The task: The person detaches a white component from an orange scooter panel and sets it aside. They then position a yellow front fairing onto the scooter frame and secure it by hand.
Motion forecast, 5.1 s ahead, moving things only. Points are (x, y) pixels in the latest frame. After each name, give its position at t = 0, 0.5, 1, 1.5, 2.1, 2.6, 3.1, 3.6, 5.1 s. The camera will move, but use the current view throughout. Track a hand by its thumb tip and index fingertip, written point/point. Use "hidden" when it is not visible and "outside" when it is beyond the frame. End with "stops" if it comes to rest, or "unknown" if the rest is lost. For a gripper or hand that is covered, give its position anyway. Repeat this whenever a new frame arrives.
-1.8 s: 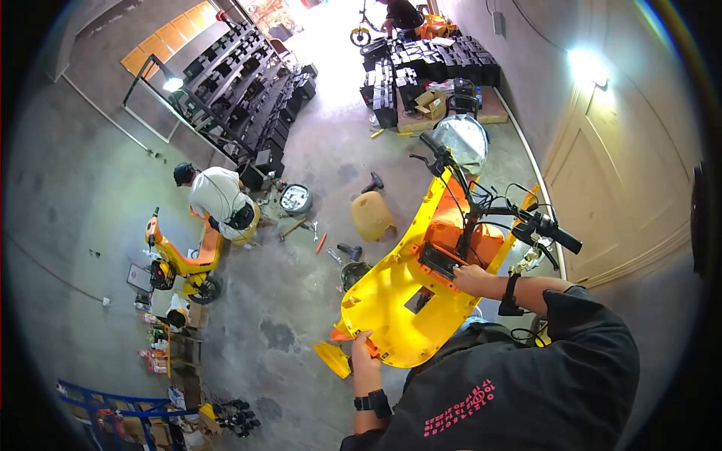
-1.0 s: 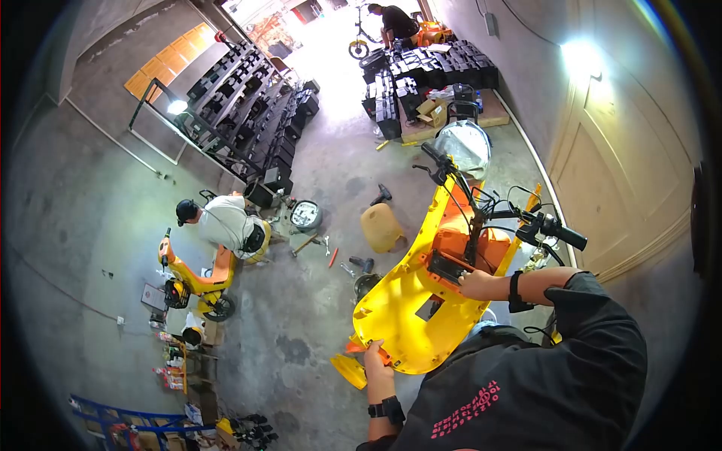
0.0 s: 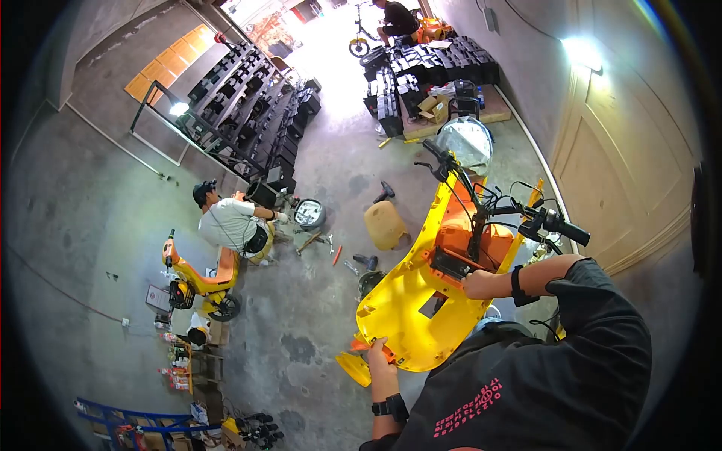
left hand: (385, 338)/(380, 335) (385, 337)/(379, 334) (379, 338)/(368, 332) (401, 332)/(396, 328) (404, 333)/(400, 328) (383, 331)/(384, 329) stops
right hand: (477, 292)/(473, 289) (477, 289)/(475, 286) (475, 289)/(471, 286) (468, 290)/(468, 286) (409, 326)/(415, 333) (490, 270)/(490, 267) (488, 266)/(494, 264) (487, 266)/(493, 265) (485, 268)/(483, 261)

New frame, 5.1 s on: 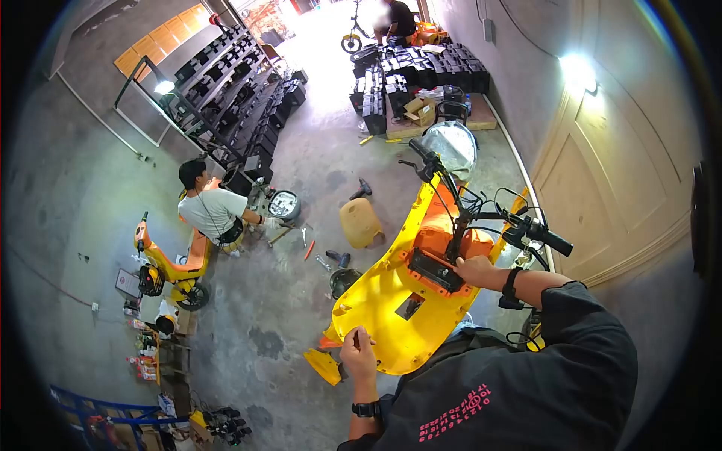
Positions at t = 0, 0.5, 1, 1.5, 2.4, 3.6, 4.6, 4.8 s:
left hand: (362, 331)/(363, 331) (362, 331)/(363, 331) (363, 331)/(364, 331) (363, 331)/(364, 331) (369, 333)/(371, 325) (346, 336)/(354, 338) stops
right hand: (465, 272)/(463, 265) (465, 270)/(463, 265) (466, 273)/(465, 266) (470, 277)/(469, 275) (382, 325)/(386, 326) (419, 261)/(417, 258) (412, 261)/(412, 260) (411, 263)/(408, 259)

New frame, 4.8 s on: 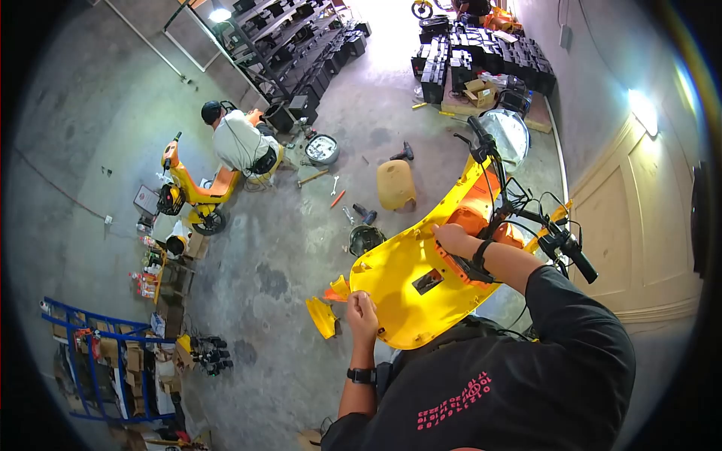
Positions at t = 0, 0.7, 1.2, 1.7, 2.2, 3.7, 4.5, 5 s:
left hand: (363, 295)/(368, 297) (363, 294)/(368, 298) (365, 295)/(370, 297) (366, 296)/(371, 298) (365, 295)/(371, 297) (381, 290)/(390, 293) (381, 303)/(381, 299) (380, 305)/(381, 300)
right hand: (441, 238)/(439, 233) (441, 241)/(437, 233) (440, 244)/(436, 236) (439, 244)/(434, 234) (441, 247)/(438, 242) (389, 306)/(386, 296) (455, 227)/(454, 225) (450, 220)/(453, 221)

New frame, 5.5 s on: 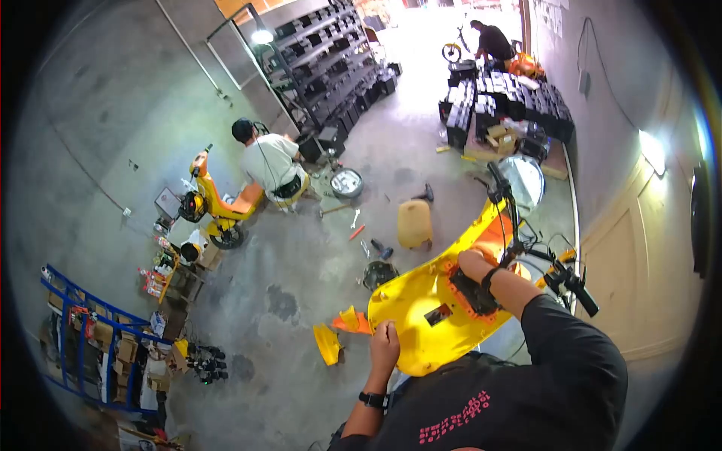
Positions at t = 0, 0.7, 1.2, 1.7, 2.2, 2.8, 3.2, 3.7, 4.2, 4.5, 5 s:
right hand: (465, 265)/(464, 265) (461, 264)/(461, 257) (461, 264)/(460, 259) (460, 265)/(459, 256) (461, 264)/(457, 252) (465, 263)/(462, 252) (463, 266)/(460, 256) (465, 267)/(465, 263) stops

